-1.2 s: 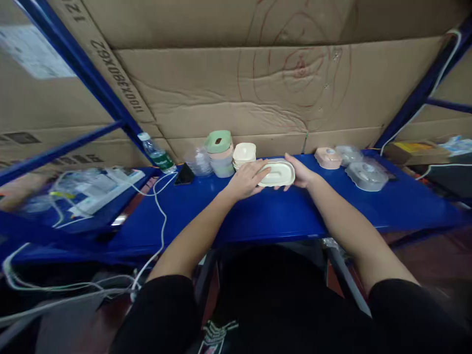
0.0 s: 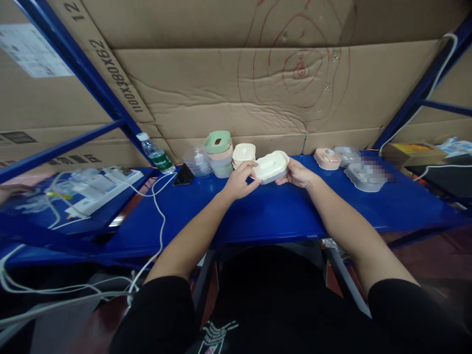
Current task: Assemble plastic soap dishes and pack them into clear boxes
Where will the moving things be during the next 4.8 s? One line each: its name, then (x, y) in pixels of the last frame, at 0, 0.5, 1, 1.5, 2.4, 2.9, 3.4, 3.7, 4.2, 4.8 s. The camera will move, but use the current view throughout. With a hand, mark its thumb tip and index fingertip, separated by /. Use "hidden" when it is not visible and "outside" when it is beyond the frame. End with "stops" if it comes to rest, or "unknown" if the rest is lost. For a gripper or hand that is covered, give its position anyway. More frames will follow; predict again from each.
cream soap dish base: (271, 164) (257, 149) (244, 152) stops
gray slotted soap dish top: (274, 177) (268, 171) (265, 176) (267, 171) (213, 128) (218, 140) stops
clear soap dish lid: (327, 156) (327, 156) (327, 156) (327, 156) (330, 157) (300, 159) (285, 167) (275, 172) (277, 171) (280, 160)
pink slotted soap dish top: (327, 159) (327, 159) (327, 159) (327, 159) (330, 160) (299, 162) (286, 170) (276, 176) (280, 184) (280, 184)
left hand: (259, 180)/(253, 179) (247, 162)/(240, 166) (249, 162)/(246, 160) (248, 164)/(249, 156) (223, 149)/(203, 136) (224, 151)/(204, 134) (230, 154)/(210, 137) (261, 179)/(257, 160) (260, 186)/(270, 166) (268, 196)/(273, 173)
right hand: (282, 159)/(272, 160) (275, 166)/(274, 154) (269, 173)/(268, 160) (273, 164)/(273, 154) (302, 158)/(314, 151) (284, 168)/(293, 158) unknown

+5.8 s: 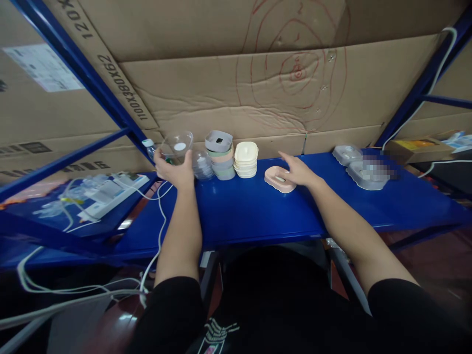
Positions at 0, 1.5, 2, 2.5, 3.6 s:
clear soap dish lid: (178, 148) (197, 157) stops
pink slotted soap dish top: (280, 179) (280, 170) (286, 155) (280, 158) (280, 157)
cream soap dish base: hidden (279, 181) (257, 155) (247, 154) (246, 151)
left hand: (189, 153)/(159, 148) (267, 188)/(273, 172) (257, 174)/(247, 155) (249, 163)/(243, 159) (255, 169)/(249, 152)
right hand: (275, 174)/(277, 154) (279, 169)/(268, 172) (291, 147)/(280, 150) (284, 153)/(278, 157) (285, 150)/(277, 155)

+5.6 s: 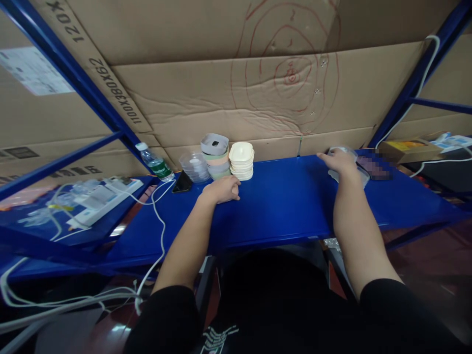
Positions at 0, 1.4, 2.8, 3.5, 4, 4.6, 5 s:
clear soap dish lid: (349, 172) (273, 165) (192, 159) stops
gray slotted soap dish top: (349, 176) (296, 177) (288, 178) (269, 173) (266, 183) (263, 181) (258, 182)
left hand: (237, 198)/(240, 186) (264, 191)/(262, 174) (189, 157)/(181, 145) (272, 190)/(256, 158) (267, 191)/(258, 163) (261, 188)/(255, 162) (255, 188)/(245, 155)
right hand: (316, 154)/(325, 155) (277, 163)/(281, 136) (279, 188)/(278, 166) (267, 176)/(264, 152) (268, 188)/(262, 160) (270, 180)/(274, 165) (270, 170)/(271, 165)

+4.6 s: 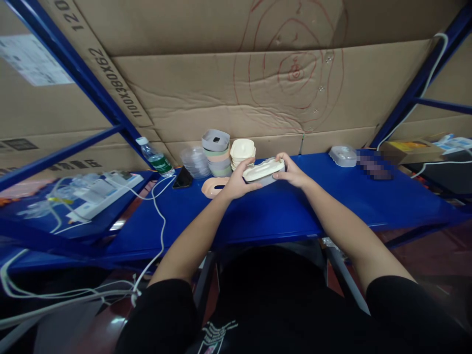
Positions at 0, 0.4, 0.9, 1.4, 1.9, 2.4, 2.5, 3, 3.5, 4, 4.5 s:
gray slotted soap dish top: (264, 179) (258, 179) (221, 182) stops
cream soap dish base: (263, 169) (260, 168) (279, 157) (277, 163) (273, 144) (242, 144) stops
clear soap dish lid: (343, 153) (343, 153) (343, 153) (343, 153) (343, 153) (343, 153) (343, 153) (343, 153) (343, 153) (324, 158) (277, 176)
gray slotted soap dish top: (343, 157) (343, 157) (343, 157) (343, 157) (343, 157) (343, 157) (343, 157) (343, 157) (343, 157) (325, 161) (277, 180)
left hand: (262, 186)/(256, 159) (256, 185)/(246, 152) (219, 184)/(218, 168) (216, 192)/(219, 177) (221, 187)/(214, 171) (228, 180)/(222, 166) (229, 181)/(223, 166) (229, 181)/(225, 167) (229, 181)/(226, 167) (232, 169)/(230, 160) (269, 194)/(272, 176)
right hand: (271, 178)/(275, 163) (271, 168)/(272, 163) (291, 145)/(292, 152) (287, 150)/(290, 155) (281, 148)/(282, 148) (246, 150)/(244, 146) (242, 154)/(243, 150) (238, 156)/(245, 147) (306, 148)/(314, 138) (312, 163)/(321, 152) (282, 192)/(275, 172)

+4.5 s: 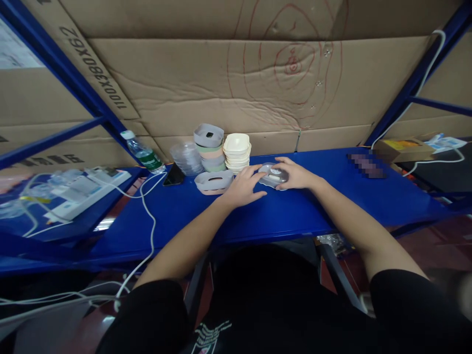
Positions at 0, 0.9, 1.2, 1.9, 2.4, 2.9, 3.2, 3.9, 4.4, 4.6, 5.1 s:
clear soap dish lid: (272, 174) (272, 176) (273, 158) (210, 155) (178, 153) (181, 151) stops
gray slotted soap dish top: (272, 178) (272, 184) (271, 182) (271, 182) (270, 182) (267, 171) (268, 174) (215, 173) (205, 177) stops
cream soap dish base: hidden (274, 193) (274, 193) (274, 193) (274, 193) (274, 193) (274, 193) (271, 187) (268, 182) (259, 175) (261, 178)
left hand: (264, 192)/(267, 174) (267, 191)/(265, 162) (259, 178)/(262, 168) unknown
right hand: (277, 189)/(271, 170) (277, 179)/(271, 165) (292, 136)/(274, 151) (268, 172)/(267, 162) (267, 191)/(262, 171) (270, 177)/(264, 163) (278, 157)/(264, 168) (265, 200)/(258, 179) (268, 189)/(264, 188) (264, 180)/(262, 181) (265, 169)/(266, 168)

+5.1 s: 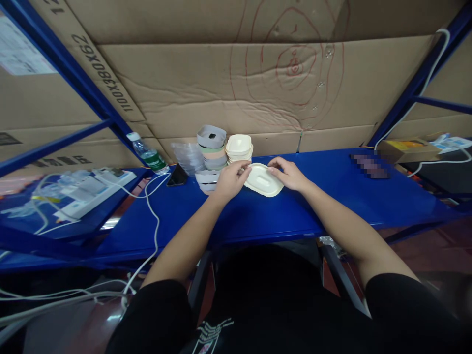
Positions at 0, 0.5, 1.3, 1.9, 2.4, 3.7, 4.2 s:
cream soap dish base: (263, 179) (265, 167) (249, 137) (240, 141) stops
left hand: (250, 169)/(250, 164) (254, 173)/(253, 159) (253, 148)/(254, 149) (249, 147)/(247, 146) (258, 153)/(257, 147) (276, 197)/(276, 186) (277, 197)/(277, 187)
right hand: (267, 170)/(268, 169) (271, 163)/(271, 165) (287, 147)/(277, 156) (279, 153)/(274, 159) (279, 153)/(277, 156) (256, 152)/(250, 142) (247, 149)/(242, 149)

